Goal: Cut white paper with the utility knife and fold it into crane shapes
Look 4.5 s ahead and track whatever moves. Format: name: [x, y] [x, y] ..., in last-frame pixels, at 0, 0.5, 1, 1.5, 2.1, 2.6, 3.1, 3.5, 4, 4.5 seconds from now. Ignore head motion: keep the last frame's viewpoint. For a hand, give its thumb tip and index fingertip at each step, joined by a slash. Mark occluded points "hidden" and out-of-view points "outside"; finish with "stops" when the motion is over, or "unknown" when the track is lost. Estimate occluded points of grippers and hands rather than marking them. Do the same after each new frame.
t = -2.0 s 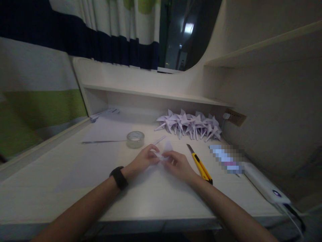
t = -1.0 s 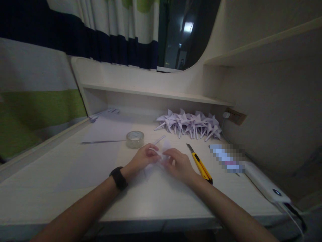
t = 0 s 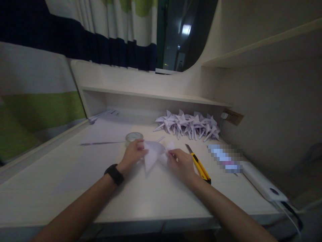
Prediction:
folded white paper pinwheel: [156, 152] [154, 158] [158, 156] [155, 154] [157, 155] [158, 154] stops
left hand: [149, 149]/[146, 141] [152, 149]/[148, 155] [154, 151]/[158, 148] [151, 146]/[150, 145] [154, 148]/[153, 151] [158, 150]/[154, 155] [154, 150]/[156, 149] [154, 152]/[155, 149] [152, 148]/[145, 150] [153, 153]/[150, 154]
right hand: [170, 155]/[168, 155] [165, 162]/[163, 163] [161, 167]/[159, 168] [162, 165]/[162, 167] [160, 167]/[161, 167] [160, 167]/[160, 167] [164, 164]/[161, 164] stops

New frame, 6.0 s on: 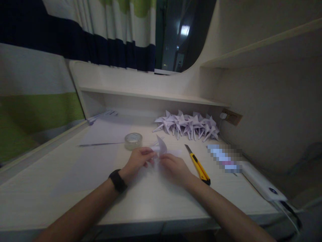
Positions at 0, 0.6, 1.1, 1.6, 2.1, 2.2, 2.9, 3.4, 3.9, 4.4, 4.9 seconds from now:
folded white paper pinwheel: [159, 151] [159, 151] [159, 152] [159, 151] [159, 152] [159, 153] [158, 156] [157, 157] stops
right hand: [166, 167]/[159, 164] [166, 167]/[158, 163] [166, 165]/[159, 162] [165, 165]/[159, 162] [165, 166]/[159, 161] [163, 166]/[160, 159] [162, 166]/[161, 156] [161, 166]/[160, 157] [161, 166]/[162, 156] stops

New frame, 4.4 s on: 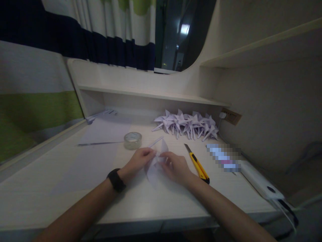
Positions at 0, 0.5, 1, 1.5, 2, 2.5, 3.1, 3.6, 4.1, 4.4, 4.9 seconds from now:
folded white paper pinwheel: [157, 158] [157, 158] [159, 160] [159, 162] [158, 165] [158, 153] [160, 148] [159, 147] stops
left hand: [158, 151]/[154, 160] [158, 152]/[154, 160] [159, 153]/[152, 161] [159, 155]/[155, 162] [160, 156]/[156, 165] [149, 148]/[152, 148] [157, 150]/[161, 150] [154, 149]/[158, 147] [156, 152]/[160, 152] [156, 152]/[161, 153] [157, 153]/[164, 149]
right hand: [162, 164]/[162, 157] [162, 163]/[162, 157] [164, 162]/[163, 156] [164, 162]/[162, 161] [164, 161]/[160, 158] [170, 153]/[167, 153] [170, 154]/[168, 154] [170, 156]/[167, 155] [170, 155]/[166, 155] [171, 154]/[167, 153] [172, 154]/[168, 153]

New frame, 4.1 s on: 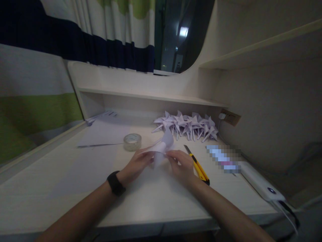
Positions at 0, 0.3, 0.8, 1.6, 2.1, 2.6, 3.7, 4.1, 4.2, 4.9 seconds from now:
folded white paper pinwheel: [160, 147] [160, 147] [161, 147] [162, 150] [163, 152] [163, 153] [161, 151] [164, 158] [165, 159] [163, 161]
left hand: [156, 153]/[159, 153] [156, 154]/[161, 155] [156, 154]/[164, 150] [156, 153]/[162, 149] [160, 160]/[165, 147] [163, 165]/[166, 151] [159, 157]/[159, 161] [159, 156]/[159, 158] [159, 155]/[159, 158] [159, 155]/[158, 160]

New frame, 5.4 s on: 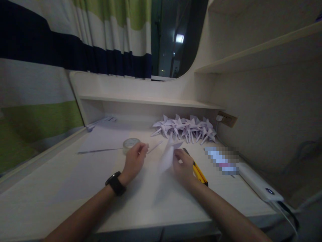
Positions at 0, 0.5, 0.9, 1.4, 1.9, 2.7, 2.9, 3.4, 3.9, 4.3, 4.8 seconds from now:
folded white paper pinwheel: [169, 155] [176, 147] [175, 148] [164, 146] [163, 155] stops
thin rolled white paper stick: [154, 147] [158, 143] [159, 141] [144, 157] [144, 159] [147, 162] stops
left hand: [148, 145]/[148, 151] [161, 144]/[161, 144] [160, 142]/[162, 140] [152, 147]/[154, 143] [153, 150]/[155, 146] [156, 154]/[160, 146] stops
right hand: [174, 155]/[170, 155] [181, 148]/[177, 146] [180, 148]/[177, 147] [170, 146]/[167, 145] [168, 153]/[165, 153] [167, 153]/[164, 153] [166, 154]/[164, 155] stops

